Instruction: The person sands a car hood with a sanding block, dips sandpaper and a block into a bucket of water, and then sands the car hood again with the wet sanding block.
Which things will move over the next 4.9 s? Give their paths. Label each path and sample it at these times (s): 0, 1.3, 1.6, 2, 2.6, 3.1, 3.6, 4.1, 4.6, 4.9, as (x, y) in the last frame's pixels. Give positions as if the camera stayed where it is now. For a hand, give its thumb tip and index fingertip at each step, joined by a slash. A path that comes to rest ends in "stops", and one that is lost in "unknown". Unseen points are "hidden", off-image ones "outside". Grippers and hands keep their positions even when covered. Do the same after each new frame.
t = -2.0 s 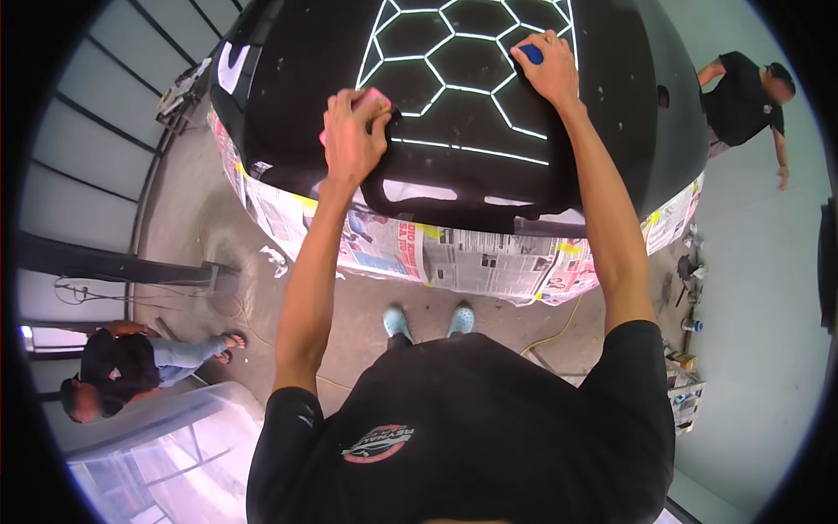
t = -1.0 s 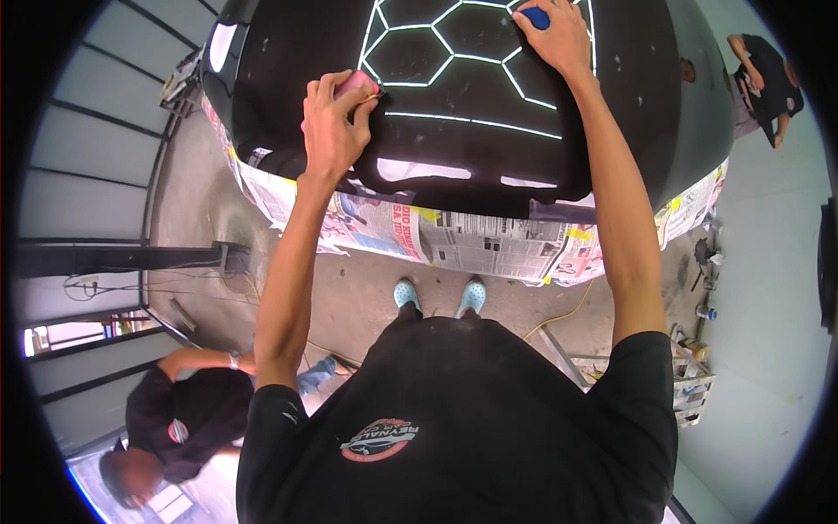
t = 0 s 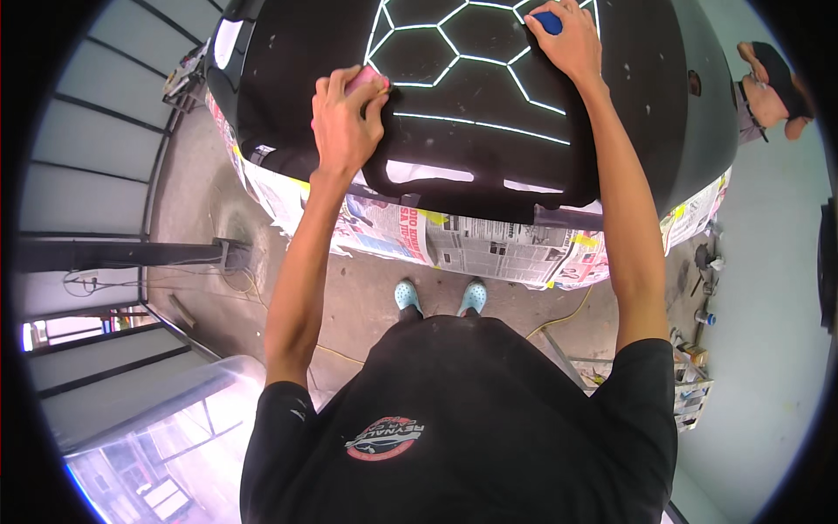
pink sanding block with sandpaper: (367, 84) (368, 71) (368, 72) (370, 94) (372, 94) (370, 89) (363, 75) (308, 82) (300, 100) (302, 102)
left hand: (381, 98)/(382, 86) (377, 85)/(380, 74) (378, 87)/(380, 74) (381, 105)/(383, 94) (379, 106)/(383, 92) (380, 103)/(383, 91) (374, 94)/(377, 82) (319, 90)/(316, 75) (313, 107)/(306, 90) (314, 109)/(308, 91)
right hand: (530, 19)/(542, 17) (528, 13)/(542, 9) (530, 20)/(542, 16) (533, 20)/(546, 19) (531, 17)/(544, 15) (531, 21)/(542, 18) (526, 17)/(537, 13) (531, 24)/outside (434, 114)/(420, 93) (416, 148)/(400, 121)

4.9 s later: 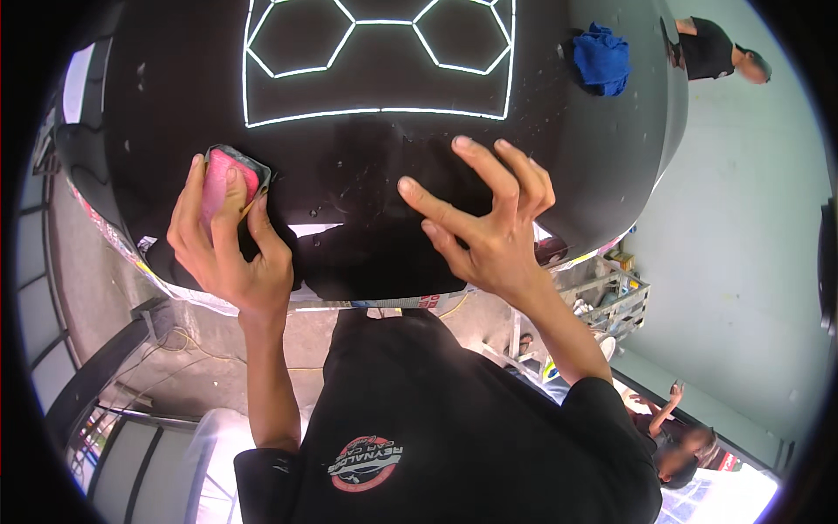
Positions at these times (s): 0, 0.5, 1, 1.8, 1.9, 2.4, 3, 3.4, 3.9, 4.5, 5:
pink sanding block with sandpaper: (232, 185) (226, 191) (218, 197) (220, 196) (219, 194) (224, 175) (214, 167) (215, 161) (219, 161) stops
left hand: (252, 188)/(239, 165) (249, 194)/(233, 176) (239, 203)/(225, 181) (236, 206)/(221, 182) (239, 203)/(222, 179) (247, 172)/(229, 153) (240, 164)/(223, 152) (237, 157)/(222, 143) unknown
right hand: (427, 218)/(408, 191) (431, 218)/(410, 192) (439, 197)/(456, 143) (440, 205)/(419, 180) (439, 206)/(419, 182) (515, 188)/(510, 176) (563, 107)/(610, 88) (462, 178)/(563, 114) (476, 161)/(566, 121) (427, 182)/(514, 127) (537, 135)/(593, 109)

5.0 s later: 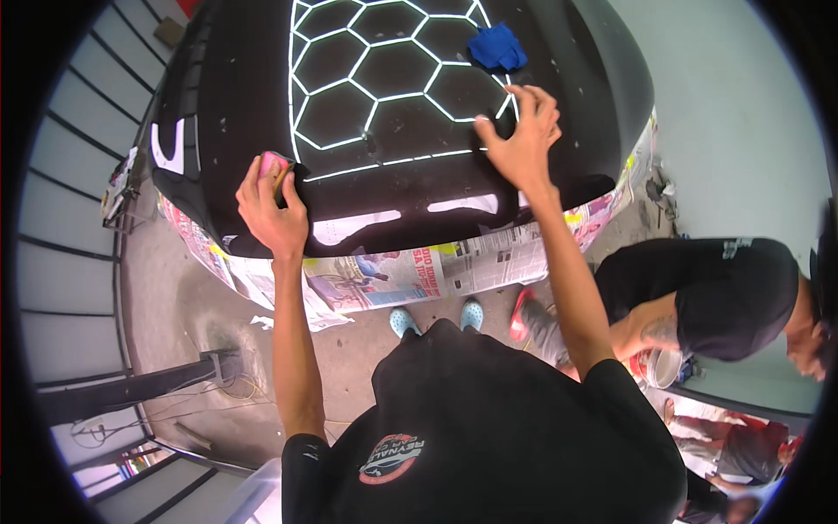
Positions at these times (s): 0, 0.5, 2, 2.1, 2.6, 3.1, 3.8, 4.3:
pink sanding block with sandpaper: (274, 169) (291, 180) (379, 192) (371, 188) (377, 194) (378, 198) (377, 191) (410, 258)
left hand: (289, 172)/(278, 161) (306, 188)/(297, 172) (389, 192)/(391, 176) (386, 201)/(389, 188) (392, 205)/(393, 190) (393, 205)/(393, 189) (391, 197)/(390, 184) (428, 265)/(423, 250)
right hand: (477, 120)/(510, 85) (464, 65)/(509, 28) (470, 64)/(515, 27) (464, 65)/(509, 28) (464, 66)/(511, 28) (463, 66)/(510, 29) (464, 63)/(509, 27) (408, 107)/(451, 28)

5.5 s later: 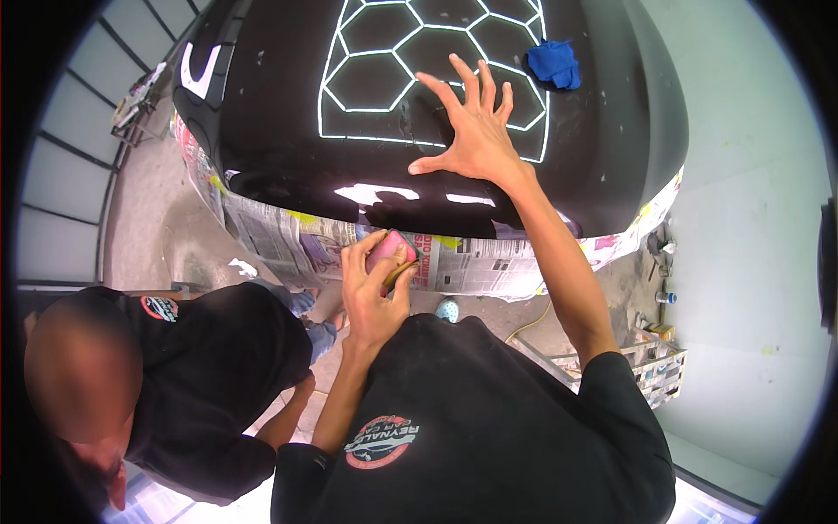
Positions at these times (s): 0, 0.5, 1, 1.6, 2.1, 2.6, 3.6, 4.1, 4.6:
pink sanding block with sandpaper: (392, 255) (380, 259) (389, 259) (389, 268) (391, 270) (400, 272) (400, 247) (357, 242) (286, 224)
left hand: (407, 269)/(400, 257) (400, 273)/(394, 254) (406, 276)/(401, 259) (406, 284)/(398, 270) (408, 285)/(401, 270) (417, 285)/(414, 267) (404, 284)/(409, 266) (330, 261)/(361, 257) (342, 251)/(336, 251)
right hand: (412, 160)/(423, 71) (407, 201)/(403, 147) (406, 173)/(406, 123) (410, 178)/(411, 132) (409, 172)/(408, 126) (469, 214)/(475, 193) (472, 421)/(455, 407) (534, 102)/(528, 96) (445, 216)/(429, 192)

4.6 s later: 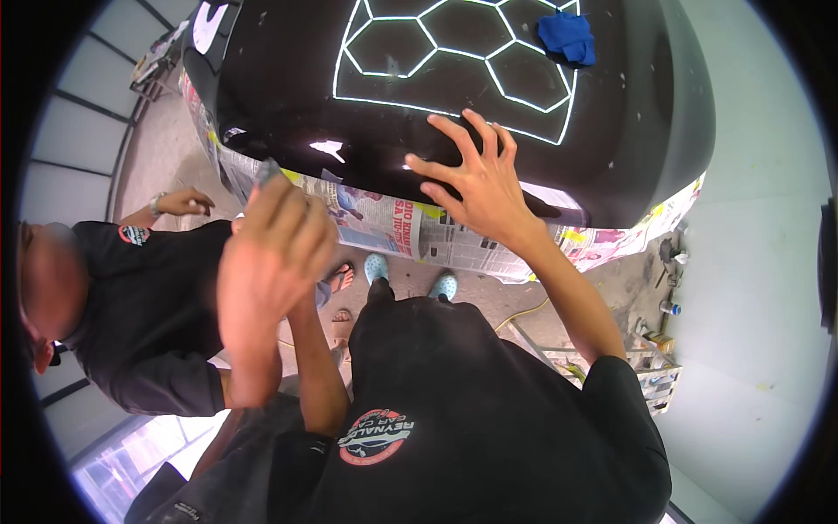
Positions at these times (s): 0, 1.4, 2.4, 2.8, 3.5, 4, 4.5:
pink sanding block with sandpaper: (267, 181) (229, 14) stops
left hand: (311, 210)/(305, 210) (372, 314)/(373, 317) (383, 299)/(385, 299) (386, 310)/(392, 314) (391, 307)/(393, 312) (392, 308)/(394, 312) (413, 306)/(397, 311)
right hand: (430, 183)/(413, 157) (576, 111)/(593, 102) (573, 111)/(583, 107) stops

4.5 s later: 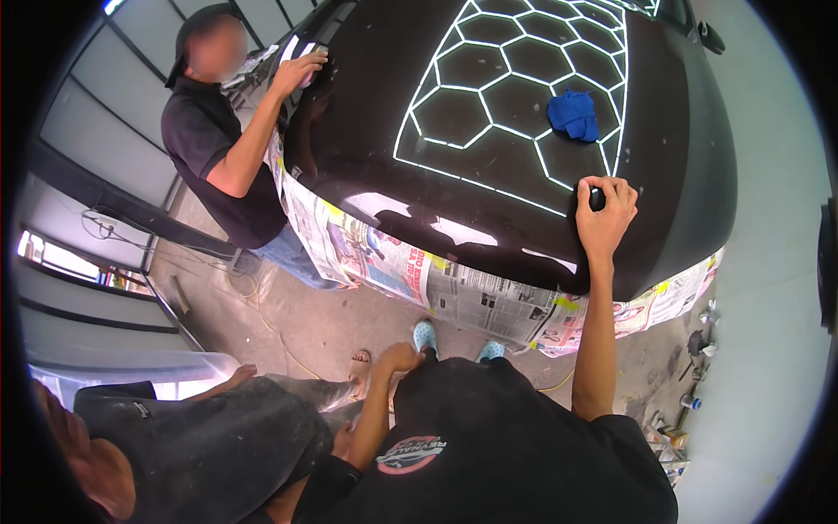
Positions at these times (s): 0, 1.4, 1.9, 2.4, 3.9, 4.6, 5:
right hand: (583, 182)/(587, 180) (584, 178)/(588, 178) (590, 182)/(595, 182) (598, 191)/(604, 191) unknown

